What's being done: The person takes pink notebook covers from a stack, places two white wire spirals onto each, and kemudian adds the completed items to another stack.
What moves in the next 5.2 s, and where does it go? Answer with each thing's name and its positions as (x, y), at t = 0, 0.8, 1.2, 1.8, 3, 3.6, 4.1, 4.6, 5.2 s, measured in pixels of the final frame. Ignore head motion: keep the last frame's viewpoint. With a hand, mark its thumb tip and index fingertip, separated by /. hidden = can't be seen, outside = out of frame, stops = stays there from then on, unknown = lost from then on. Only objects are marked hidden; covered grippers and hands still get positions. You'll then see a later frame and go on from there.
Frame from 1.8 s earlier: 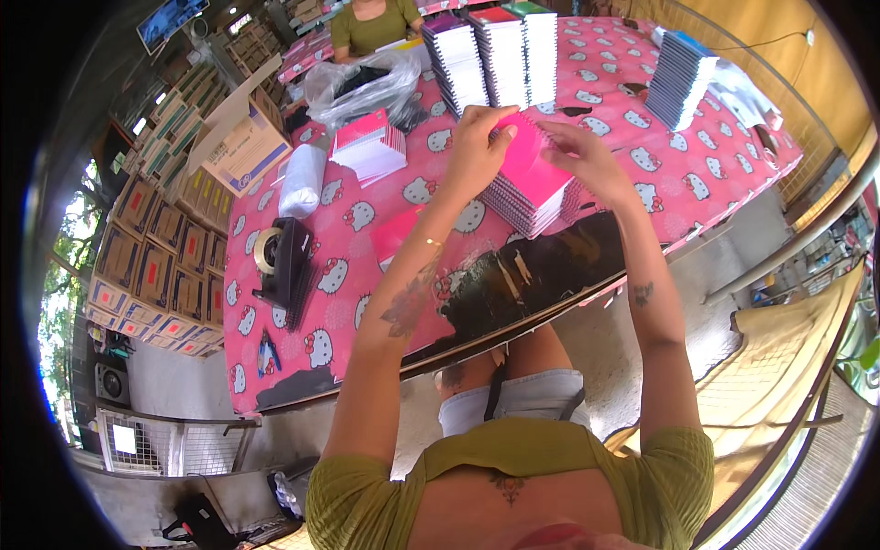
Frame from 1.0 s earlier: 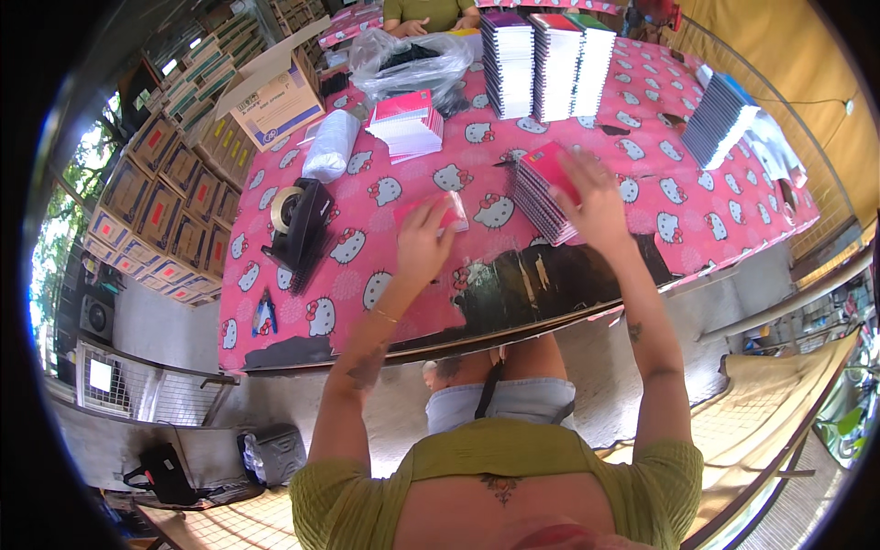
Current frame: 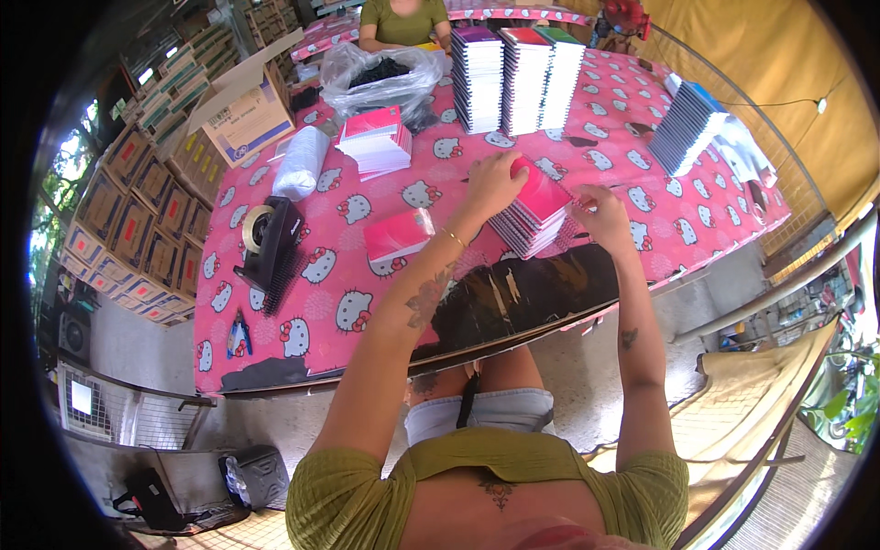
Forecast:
pink spiral notebook: (399, 232) (399, 232) (399, 232) (399, 232) (390, 233) (445, 294) stops
left hand: (525, 169)/(518, 151) (521, 170)/(518, 154) (521, 172)/(518, 157) (502, 203)/(490, 188) (394, 263)/(397, 243) (298, 282)/(294, 267) (390, 292)/(377, 274) (401, 295)/(400, 280) (406, 288)/(404, 272)
right hand: (573, 205)/(576, 191) (526, 159)/(526, 156) (525, 158)/(524, 156) (550, 182)/(550, 169) (572, 218)/(569, 197) (466, 295)/(467, 277) (462, 296)/(457, 284) stops

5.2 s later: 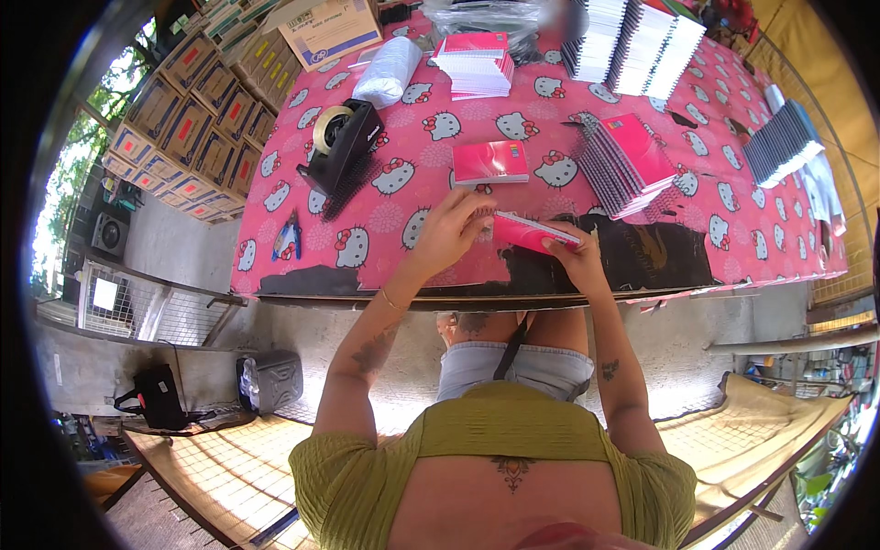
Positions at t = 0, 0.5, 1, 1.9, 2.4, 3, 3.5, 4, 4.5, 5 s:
pink spiral notebook: (533, 234) (535, 234) (546, 232) (542, 238) (542, 245) (544, 240) (599, 177) (644, 151) (638, 147) (638, 147)
pink spiral notebook: (490, 159) (490, 159) (490, 159) (490, 159) (490, 159) (490, 159) (490, 159) (490, 159) (516, 188) (539, 234)
thin wire spiral: (483, 216) (515, 213) hidden hidden hidden hidden hidden hidden hidden hidden
left hand: (490, 218)/(491, 201) (512, 218)/(507, 186) (534, 258)/(517, 198) (555, 255)/(535, 197) (554, 275)/(542, 219) (545, 242)/(546, 230) (568, 184)/(578, 170) (625, 168)/(641, 158) (492, 198)/(507, 179) (365, 181)/(361, 180)
right hand: (544, 242)/(540, 228) (547, 237)/(543, 223) (545, 237)/(544, 220) (530, 249)/(527, 227) (527, 251)/(524, 231) (568, 244)/(561, 236) (636, 198)/(643, 184) (664, 187)/(676, 163) (572, 222)/(589, 193) (550, 236)/(553, 223)

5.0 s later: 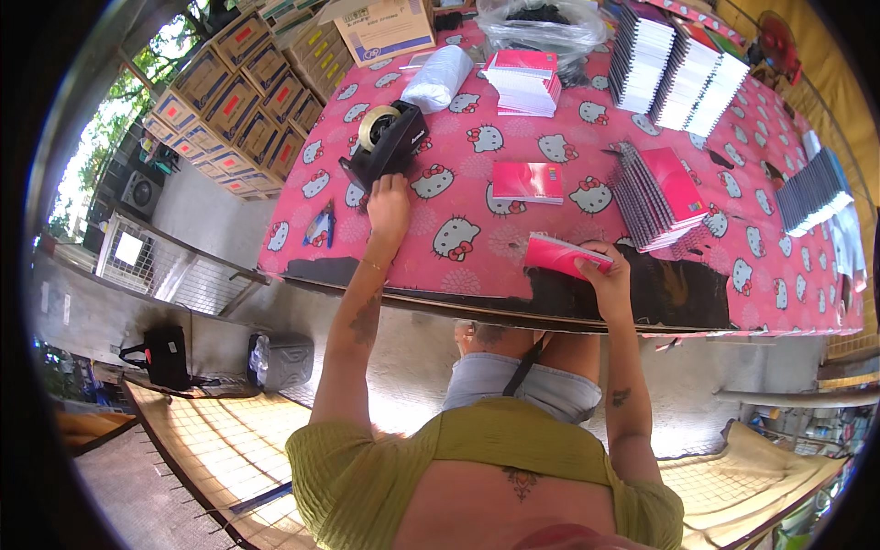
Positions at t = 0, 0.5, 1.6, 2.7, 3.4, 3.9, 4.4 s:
pink spiral notebook: (567, 257) (568, 253) (573, 259) (585, 269) (561, 260) stops
thin wire spiral: hidden (514, 242) (568, 237) hidden hidden hidden hidden
left hand: (405, 182)/(401, 181) (521, 237)/(524, 225) (554, 267)/(545, 218) (576, 303)/(572, 242) (565, 285)/(561, 233) (586, 278)/(574, 214) (570, 270)/(577, 247)
right hand: (577, 261)/(581, 249) (575, 259)/(574, 244) (579, 262)/(579, 248) (584, 264)/(588, 244) (559, 268)/(557, 251) stops

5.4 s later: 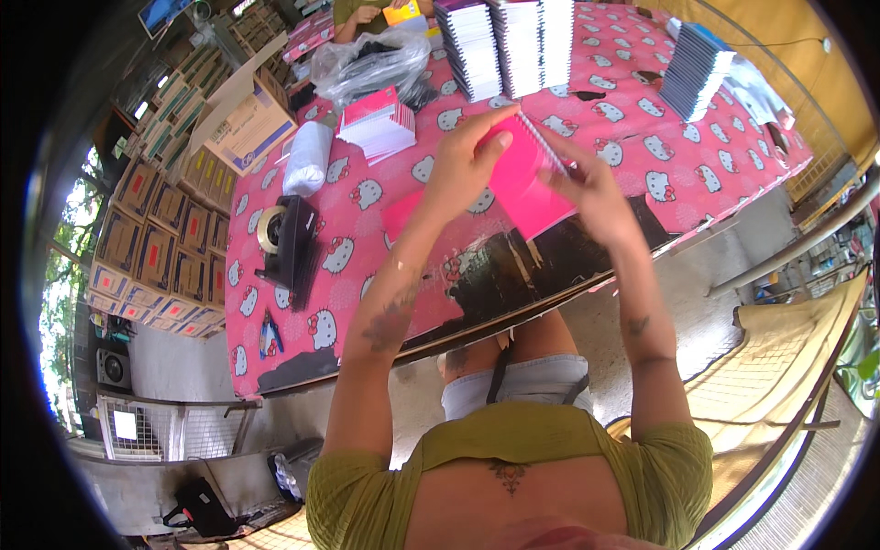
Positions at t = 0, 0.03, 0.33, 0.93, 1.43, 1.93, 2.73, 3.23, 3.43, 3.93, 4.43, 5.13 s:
pink spiral notebook: (529, 176) (537, 164) (546, 143) stops
pink spiral notebook: (403, 214) (403, 214) (403, 214) (436, 228) (473, 262) (476, 259) (474, 259) (476, 260) (471, 262) (480, 259) stops
thin wire spiral: hidden hidden hidden hidden hidden hidden (424, 266) (423, 255) (438, 252) hidden hidden hidden
left hand: (514, 135)/(513, 106) (516, 124)/(517, 97) (526, 108)/(523, 96) (432, 245)/(434, 222) (318, 265)/(312, 258) (382, 256)/(380, 236) (420, 257)/(417, 265) (432, 256)/(426, 245) (442, 261)/(439, 236) (475, 271)/(442, 229) (486, 264)/(449, 215) (501, 289)/(474, 239)
right hand: (543, 173)/(542, 132) (547, 154)/(544, 119) (558, 133)/(557, 118) (502, 239)/(504, 211) (489, 260)/(486, 238) (488, 261)/(481, 248) (486, 261)/(481, 249) (488, 261)/(481, 249) (488, 260)/(481, 250) (484, 255)/(478, 243) (484, 259)/(478, 247) (482, 266)/(474, 253)

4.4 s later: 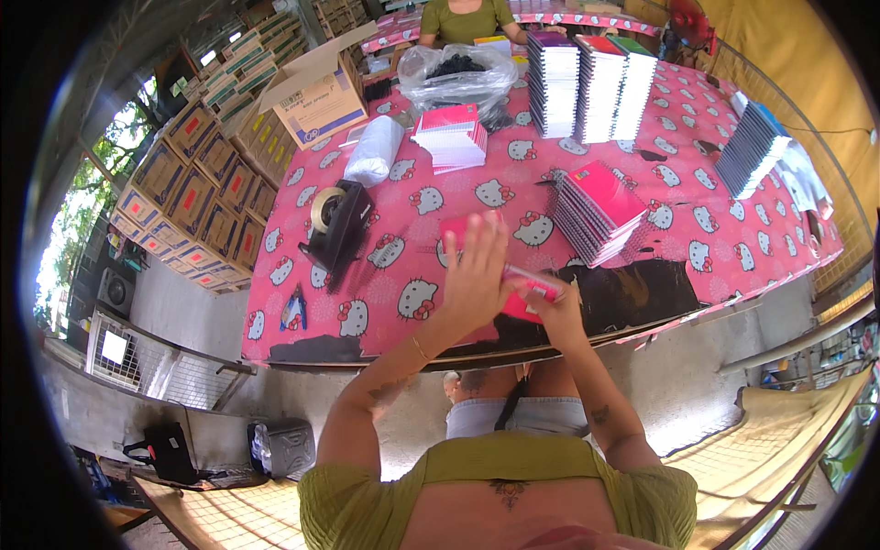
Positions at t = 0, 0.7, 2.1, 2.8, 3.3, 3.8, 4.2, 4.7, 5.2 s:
pink spiral notebook: (523, 291) (525, 293) (515, 300) (523, 300) (608, 191) stops
pink spiral notebook: (459, 231) (459, 231) (459, 231) (459, 231) (459, 231) (477, 231) (522, 280) stops
left hand: (527, 296)/(503, 242) (536, 322)/(520, 270) (524, 296)/(525, 284) (520, 300)/(526, 287) (588, 208)/(600, 199) (488, 240)/(492, 226) (500, 279)/(510, 261) (435, 253)/(437, 241) (466, 276)/(467, 267)
right hand: (526, 291)/(522, 278) (521, 297)/(516, 283) (546, 297)/(541, 287) (545, 292)/(546, 285) (629, 219)/(639, 197) (676, 242)/(688, 222) (536, 283)/(547, 253) (529, 288)/(527, 271) (528, 288)/(523, 275)

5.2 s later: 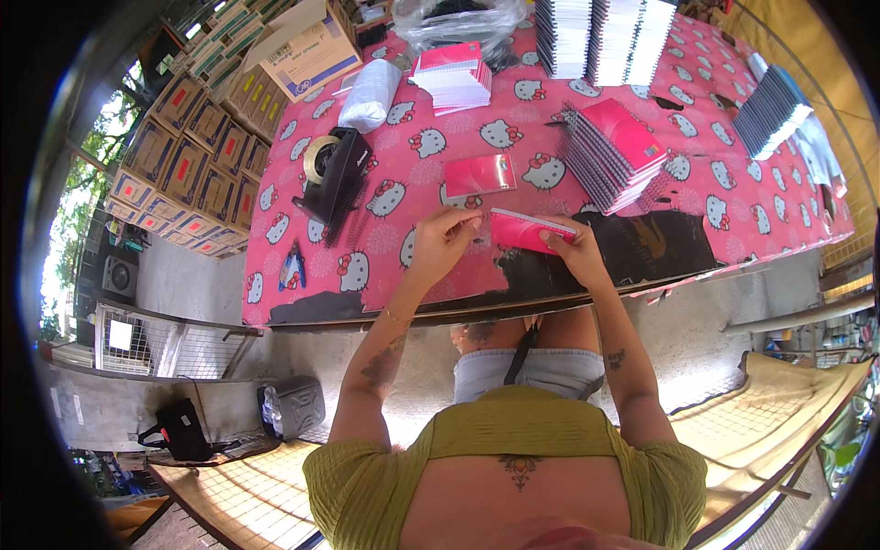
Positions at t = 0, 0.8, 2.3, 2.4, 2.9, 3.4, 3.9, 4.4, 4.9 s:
pink spiral notebook: (532, 232) (536, 238) (533, 230) (527, 232) (540, 232) (543, 241) (568, 205) (633, 132) (630, 133)
thin wire spiral: (478, 227) (521, 216) hidden hidden hidden hidden hidden hidden hidden
left hand: (475, 222)/(476, 212) (517, 238)/(506, 199) (555, 260)/(538, 198) (555, 257)/(540, 197) (544, 231)/(543, 221) (545, 237)/(545, 221) (553, 205)/(552, 188) (611, 109)/(604, 101) (489, 188)/(487, 172)
right hand: (541, 234)/(537, 221) (546, 243)/(543, 227) (540, 236)/(534, 222) (535, 238)/(529, 222) (537, 242)/(538, 223) (568, 233)/(565, 231) (575, 219)/(593, 186) (653, 135)/(646, 116) (653, 186)/(651, 167)

